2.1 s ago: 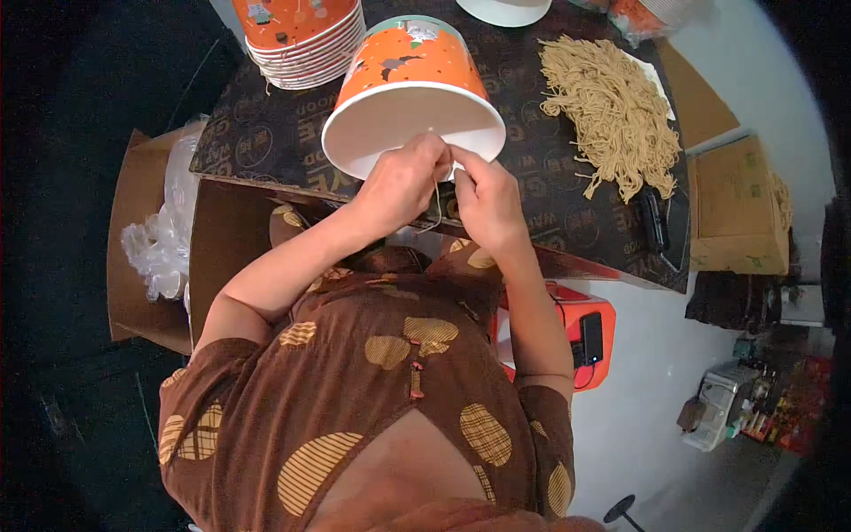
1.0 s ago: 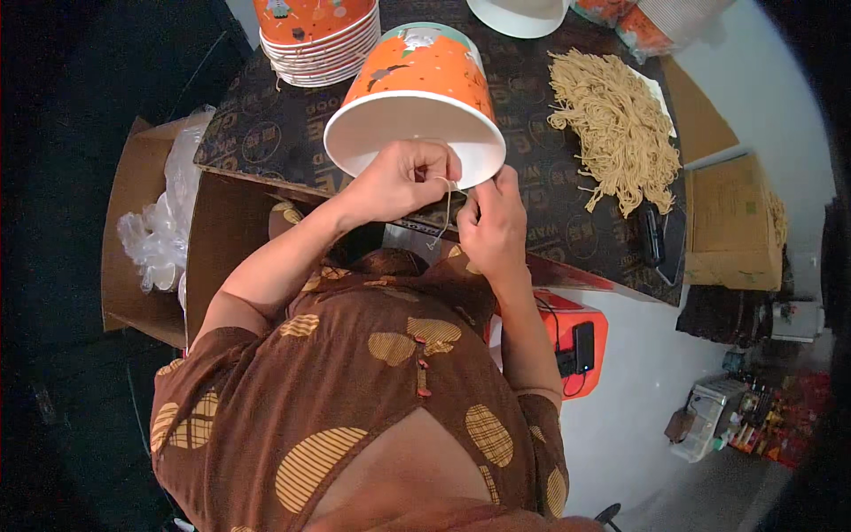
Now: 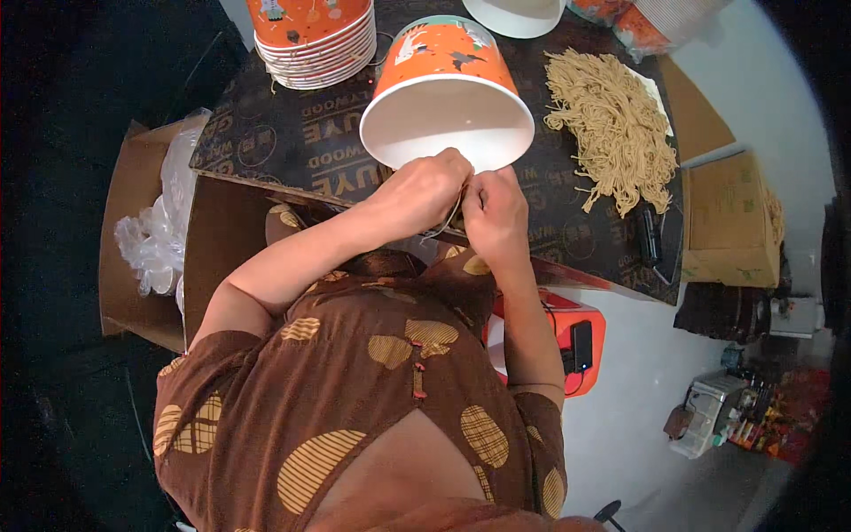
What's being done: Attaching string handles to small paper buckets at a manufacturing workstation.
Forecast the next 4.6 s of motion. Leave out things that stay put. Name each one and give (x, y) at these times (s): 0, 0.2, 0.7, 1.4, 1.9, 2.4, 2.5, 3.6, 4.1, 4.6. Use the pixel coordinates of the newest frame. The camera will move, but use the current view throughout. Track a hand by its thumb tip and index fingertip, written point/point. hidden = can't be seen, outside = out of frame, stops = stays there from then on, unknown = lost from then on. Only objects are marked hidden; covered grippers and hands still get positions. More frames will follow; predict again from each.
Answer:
orange printed paper bucket: (445, 96) (457, 94) (447, 93) (440, 89) (450, 88) (453, 90) (452, 89) (468, 60) (458, 48) (468, 51)
tan string: (457, 206) (456, 211) (462, 218) (452, 173) (453, 167) (454, 168) (455, 167) (482, 175) (489, 173) (490, 175)
left hand: (454, 187)/(462, 175) (456, 187)/(462, 173) (454, 188)/(451, 180) (441, 168)/(457, 168) (439, 162)/(440, 160) (438, 167)/(436, 163) (439, 164)/(436, 163) (464, 119)/(456, 118) (466, 109)/(459, 112) (468, 112)/(463, 113)
right hand: (473, 188)/(476, 187) (482, 185)/(484, 180) (466, 194)/(469, 178) (467, 176)/(469, 177) (466, 166)/(469, 168) (463, 162)/(472, 160) (464, 164)/(471, 160) (491, 131)/(485, 129) (494, 126)/(496, 114) (490, 118)/(493, 115)

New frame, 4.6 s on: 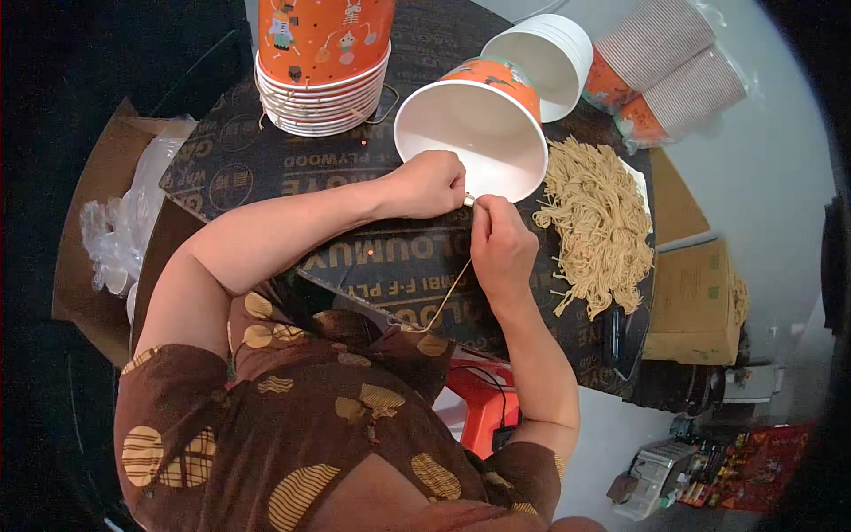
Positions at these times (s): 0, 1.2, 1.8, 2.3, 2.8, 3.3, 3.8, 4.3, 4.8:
orange printed paper bucket: (473, 128) (487, 141) (495, 142) (496, 144) (497, 143) (484, 136) (473, 118) (513, 99) (495, 83)
tan string: (467, 265) (458, 276) (466, 265) (471, 263) (469, 264) (458, 268) (446, 267) (484, 201) (533, 184)
left hand: (457, 193)/(452, 192) (457, 196)/(452, 199) (458, 194)/(456, 194) (459, 194)/(456, 193) (462, 193)/(461, 192) (454, 174)/(448, 174) (522, 146)/(543, 118) (467, 85)/(462, 102) (458, 103)/(481, 117)
right hand: (480, 206)/(484, 203) (466, 216)/(469, 206) (473, 205)/(473, 201) (475, 205)/(474, 206) (476, 204)/(477, 207) (465, 226)/(468, 228) (456, 225)/(457, 218) (485, 207)/(485, 207) (560, 185)/(549, 176)

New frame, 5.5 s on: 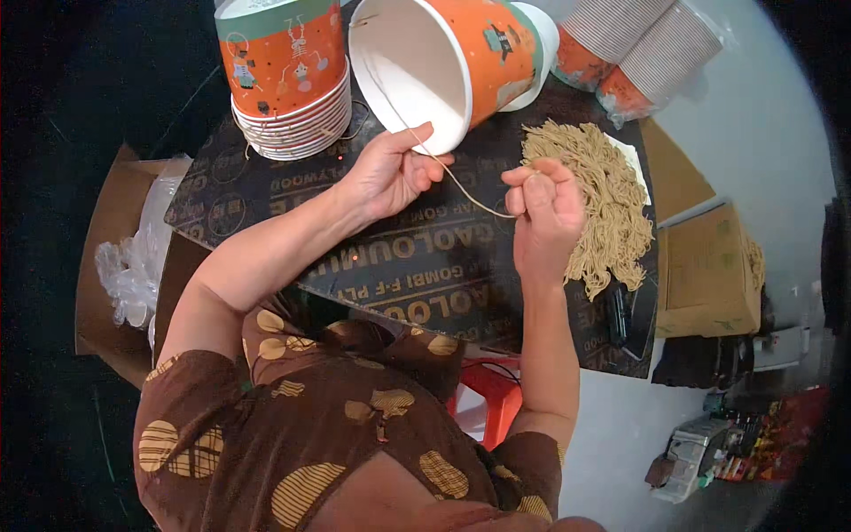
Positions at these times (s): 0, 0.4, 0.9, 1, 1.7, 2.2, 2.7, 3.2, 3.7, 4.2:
orange printed paper bucket: (439, 64) (435, 61) (426, 56) (439, 61) (469, 97) (472, 105) (473, 105) (467, 117) (414, 132) (421, 134)
tan string: (432, 156) (433, 149) (424, 146) (428, 149) (444, 169) (448, 174) (444, 158) (430, 192) (439, 183) (435, 186)
left hand: (424, 124)/(444, 139) (419, 117)/(441, 130) (414, 111)/(438, 122) (419, 117)/(444, 132) (444, 142)/(461, 163) (447, 143)/(470, 169) (449, 148)/(464, 167) (474, 226)/(453, 233) (442, 188)/(439, 182) (440, 195)/(432, 195)
right hand: (537, 174)/(539, 157) (551, 176)/(550, 159) (545, 172)/(538, 163) (534, 176)/(527, 171) (489, 189)/(492, 189) (494, 187)/(492, 185) (499, 180)/(489, 191) (497, 180)/(489, 194) (457, 195)/(450, 205) (457, 195)/(455, 207)

